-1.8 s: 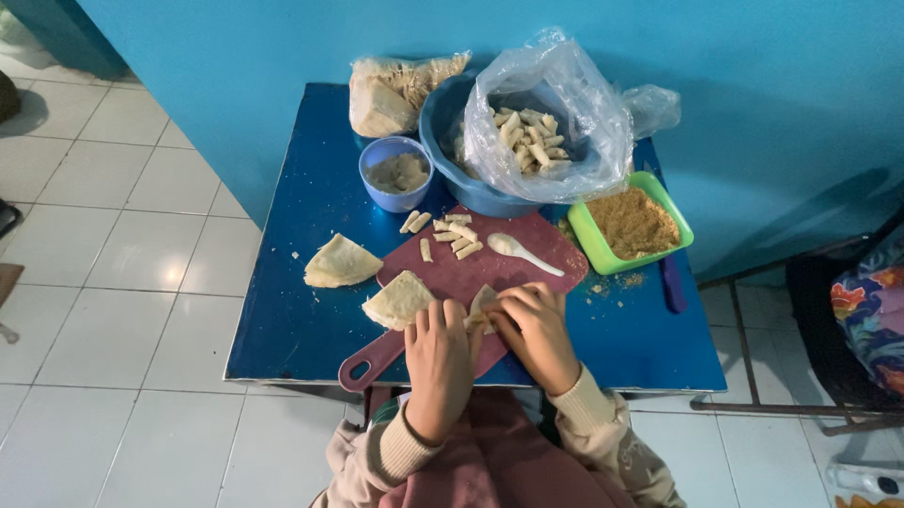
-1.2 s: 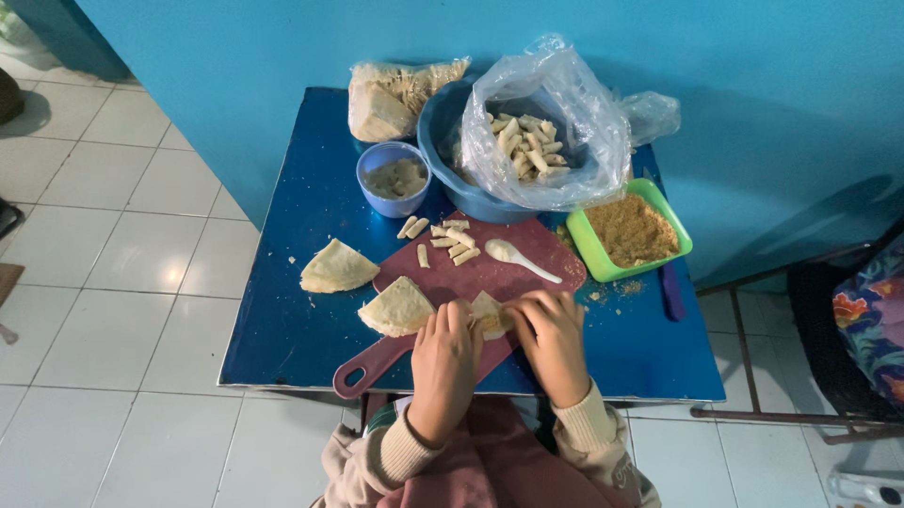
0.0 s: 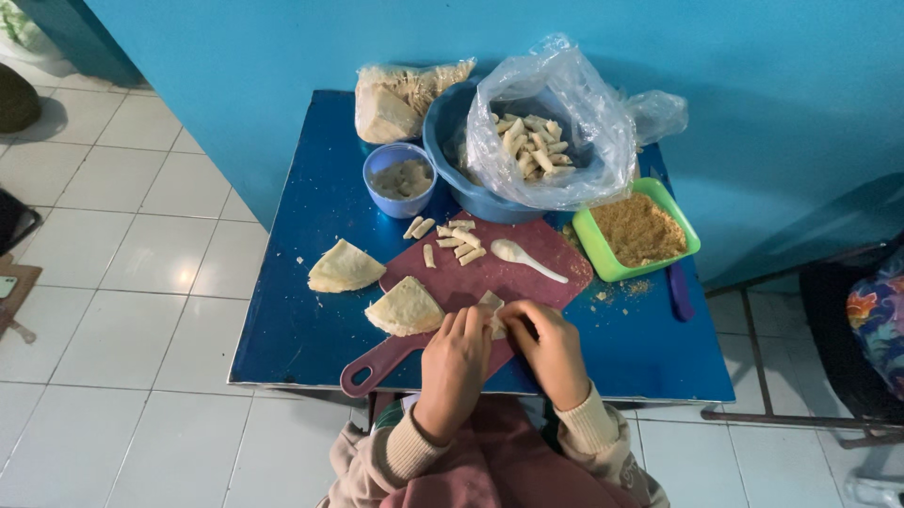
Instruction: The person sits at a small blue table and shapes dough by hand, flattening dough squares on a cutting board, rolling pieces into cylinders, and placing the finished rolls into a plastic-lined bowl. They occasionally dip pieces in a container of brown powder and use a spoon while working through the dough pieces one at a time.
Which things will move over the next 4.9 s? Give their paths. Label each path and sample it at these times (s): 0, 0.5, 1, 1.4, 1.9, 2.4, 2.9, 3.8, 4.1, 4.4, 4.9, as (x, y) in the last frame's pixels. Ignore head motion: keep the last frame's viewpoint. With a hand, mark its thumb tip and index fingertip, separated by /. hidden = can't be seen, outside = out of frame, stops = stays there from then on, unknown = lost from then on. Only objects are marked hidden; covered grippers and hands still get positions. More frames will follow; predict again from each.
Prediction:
thin dough wrapper with brown filling: (493, 316) (489, 315) (493, 314) (491, 309) (490, 308) (487, 307) (490, 301) (482, 292) (483, 287) (446, 231) (450, 227)
left hand: (488, 329)/(485, 319) (481, 345)/(486, 330) (477, 344)/(488, 328) (487, 324)/(480, 316) (485, 306)/(481, 305) (486, 328)/(487, 298) (481, 318)/(485, 305) (463, 302)/(467, 267) (415, 315)/(419, 288) (433, 322)/(426, 299) (423, 307)/(421, 305)
right hand: (509, 320)/(508, 309) (499, 334)/(498, 317) (494, 345)/(494, 314) (500, 324)/(498, 313) (502, 313)/(501, 308) (497, 324)/(500, 306) (508, 320)/(502, 302) (500, 311)/(492, 275) (484, 293)/(491, 279) (465, 261)/(453, 234) (456, 318)/(449, 311)

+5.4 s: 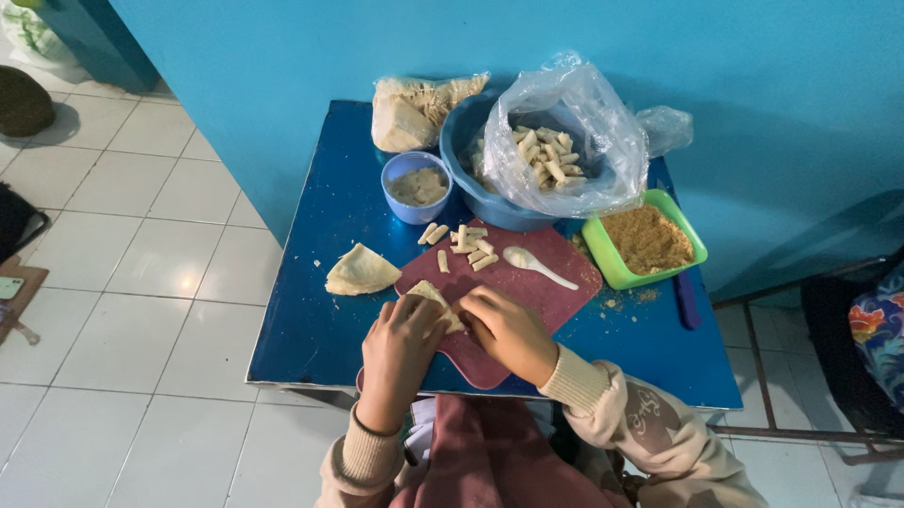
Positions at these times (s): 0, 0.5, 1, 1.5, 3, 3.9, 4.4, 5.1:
thin triangular dough wrapper: (431, 306) (430, 308) (349, 286) (500, 315) (509, 322) stops
white plastic spoon: (535, 265) (535, 265) (535, 265) (532, 268) (518, 304) (533, 280) (529, 290) (533, 277)
left hand: (444, 324)/(437, 312) (427, 313)/(429, 309) (334, 282)/(334, 278) (522, 325)/(515, 320) (496, 341)/(496, 328) (496, 341)/(496, 328) (495, 341)/(498, 325) (490, 345)/(499, 325)
right hand: (470, 319)/(461, 307) (475, 329)/(453, 308) (473, 333)/(444, 317) (533, 278)/(535, 256) (543, 321)/(521, 302) (546, 299)/(521, 276) (544, 313)/(518, 291) (565, 277)/(581, 278)

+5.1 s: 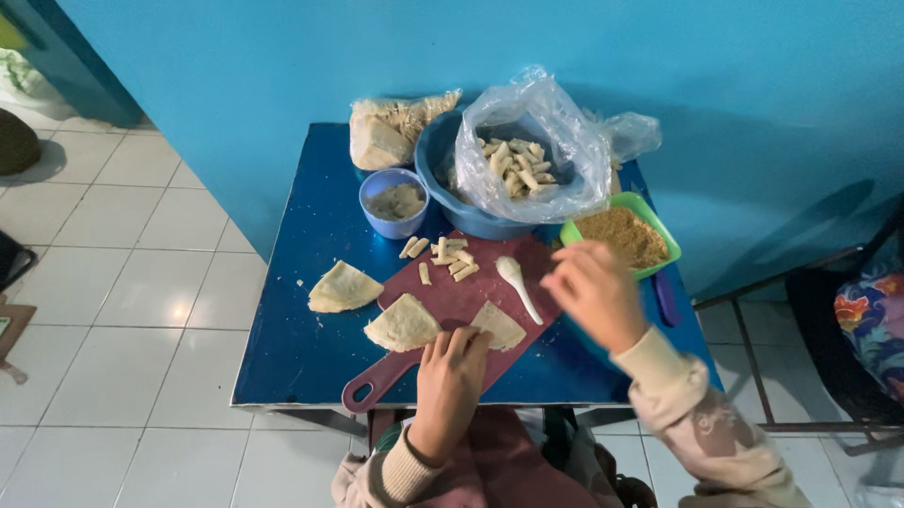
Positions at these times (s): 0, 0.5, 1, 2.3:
left hand: (480, 355)/(488, 334) (475, 341)/(459, 326) (470, 337)/(460, 322) (478, 338)/(467, 310)
right hand: (550, 283)/(566, 283) (594, 252)/(594, 247) (606, 241)/(609, 243) (510, 326)/(511, 318)

